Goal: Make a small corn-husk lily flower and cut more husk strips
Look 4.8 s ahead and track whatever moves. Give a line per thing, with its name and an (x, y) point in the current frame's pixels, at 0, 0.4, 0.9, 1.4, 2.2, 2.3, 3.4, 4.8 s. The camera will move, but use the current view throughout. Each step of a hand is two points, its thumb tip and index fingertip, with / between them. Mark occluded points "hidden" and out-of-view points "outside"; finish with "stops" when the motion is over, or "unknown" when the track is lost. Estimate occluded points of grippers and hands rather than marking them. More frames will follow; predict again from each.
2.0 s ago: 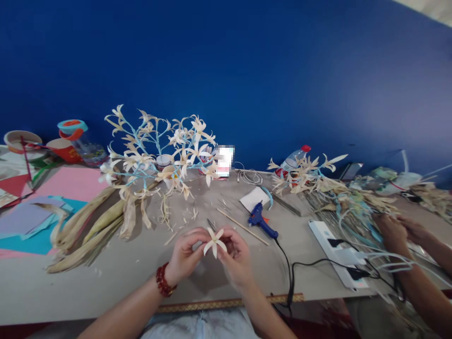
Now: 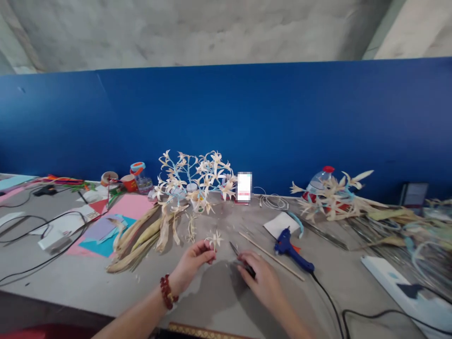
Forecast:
small corn-husk lily flower: (215, 238) (219, 239) (217, 236) (219, 241) (224, 247) (225, 246) (220, 238) (216, 234)
light blue husk strip: (299, 222) (299, 222) (299, 222) (294, 222) (239, 294) (235, 283) stops
blue hot glue gun: (288, 247) (288, 247) (288, 247) (288, 247) (288, 247) (288, 247) (306, 232) (242, 255)
left hand: (216, 252)/(213, 251) (221, 250)/(220, 250) (220, 249)/(218, 245) (222, 252)/(220, 250) (223, 258)/(221, 256) (223, 257)/(222, 257) (221, 250)/(220, 250) (216, 245)/(216, 247)
right hand: (241, 266)/(237, 262) (243, 269)/(239, 265) (234, 244)/(234, 247) (291, 214)/(292, 210) (234, 268)/(230, 268) (249, 256)/(245, 254) (308, 233)/(299, 236) (239, 268)/(238, 264)

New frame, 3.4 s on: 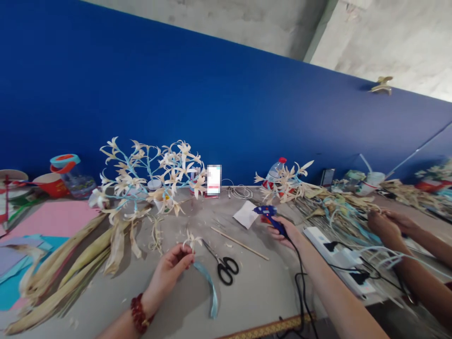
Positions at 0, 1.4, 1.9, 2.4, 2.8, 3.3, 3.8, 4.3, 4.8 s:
small corn-husk lily flower: (192, 241) (188, 237) (188, 238) (188, 238) (188, 237) (187, 237) (188, 238) (185, 237) (182, 235)
blue hot glue gun: (270, 218) (218, 255) (216, 255) (216, 255) (215, 256) (213, 258) (239, 235) (256, 221) (245, 223)
right hand: (272, 218)/(265, 221) (214, 268)/(213, 264) (214, 266)/(216, 269) (214, 266)/(219, 273) stops

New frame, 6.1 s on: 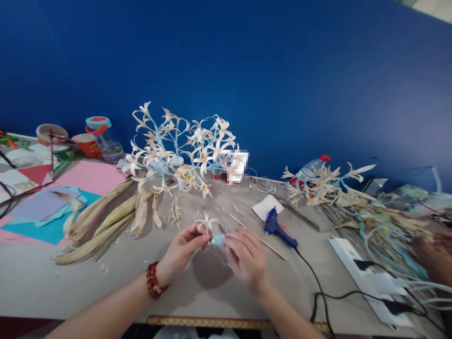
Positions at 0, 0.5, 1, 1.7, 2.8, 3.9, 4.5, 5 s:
small corn-husk lily flower: (207, 223) (208, 222) (208, 223) (211, 226) (212, 228) stops
light blue husk strip: (219, 241) (222, 244) (224, 253) (214, 239) (214, 238) (226, 243) stops
left hand: (209, 236)/(207, 236) (208, 235)/(205, 236) (210, 235)/(206, 236) (212, 239)/(208, 240) (212, 241)/(208, 242) stops
right hand: (229, 244)/(221, 242) (221, 249)/(219, 243) (218, 238)/(223, 239) (215, 235)/(217, 236) (218, 234)/(219, 235) (218, 237)/(224, 230) (219, 237)/(224, 229) (221, 240)/(223, 240)

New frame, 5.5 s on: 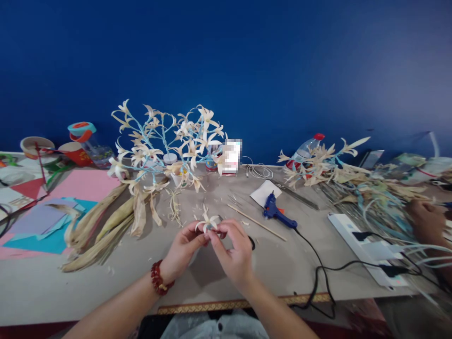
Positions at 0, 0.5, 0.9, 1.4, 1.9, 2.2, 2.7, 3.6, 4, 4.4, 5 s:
small corn-husk lily flower: (209, 223) (209, 225) (207, 224) (206, 225) (206, 224) (206, 224) (204, 217) (202, 222) (200, 224) (203, 228) (202, 229)
light blue husk strip: (213, 231) hidden hidden hidden hidden hidden (207, 224) (210, 229) (209, 231) (215, 266) (216, 240)
left hand: (209, 234)/(207, 236) (209, 236)/(209, 233) (208, 236)/(207, 234) (208, 236)/(208, 234) (208, 236)/(208, 236) (208, 235)/(207, 235) (207, 232)/(205, 230) (201, 229)/(200, 220) (202, 229)/(201, 224) (203, 233)/(202, 228) (205, 234)/(203, 228)
right hand: (214, 232)/(214, 235) (213, 232)/(214, 235) (212, 232)/(210, 233) (211, 231)/(209, 234) (210, 231)/(209, 234) (208, 230)/(208, 233) (221, 236)/(220, 238) (212, 242)/(209, 246) (211, 246)/(212, 245) (209, 237)/(210, 228) (211, 235)/(213, 237)

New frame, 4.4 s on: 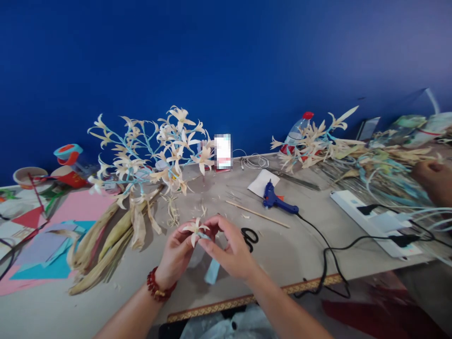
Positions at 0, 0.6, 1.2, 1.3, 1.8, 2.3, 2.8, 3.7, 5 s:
light blue husk strip: (213, 266) (212, 240) stops
right hand: (203, 239)/(204, 229) (206, 236)/(208, 237) (207, 235)/(203, 236) (207, 235)/(203, 236) (206, 234)/(205, 232) (206, 234)/(205, 232) (206, 233)/(203, 232) (205, 235)/(202, 235) (205, 235)/(202, 236)

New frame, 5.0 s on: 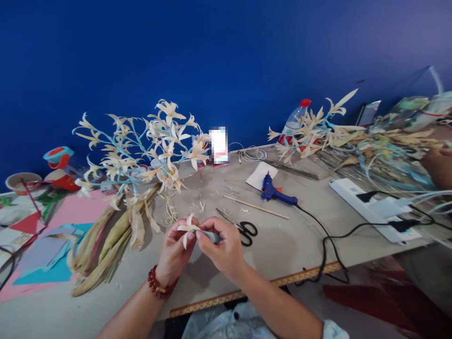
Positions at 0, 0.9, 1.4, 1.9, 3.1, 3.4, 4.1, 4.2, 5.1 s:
small corn-husk lily flower: (189, 228) (189, 227) (188, 228) (188, 227) (190, 225) (191, 224) (197, 226) (197, 224) (190, 246)
light blue husk strip: (210, 236) (211, 238) (210, 236) (209, 235) (198, 250) (196, 250) (199, 257) (203, 254) (206, 263)
left hand: (193, 234)/(191, 229) (193, 233)/(192, 229) (192, 232)/(191, 230) (190, 231)/(187, 228) (192, 233)/(194, 231) (193, 233)/(194, 225) (196, 236)/(199, 233) (198, 237)/(198, 235) (196, 246)/(196, 252)
right hand: (201, 233)/(199, 234) (199, 232)/(198, 235) (199, 231)/(198, 233) (196, 229)/(196, 233) (208, 233)/(203, 232) (203, 233)/(200, 232) (197, 233)/(199, 234) (198, 232)/(201, 233) (282, 201)/(275, 188)

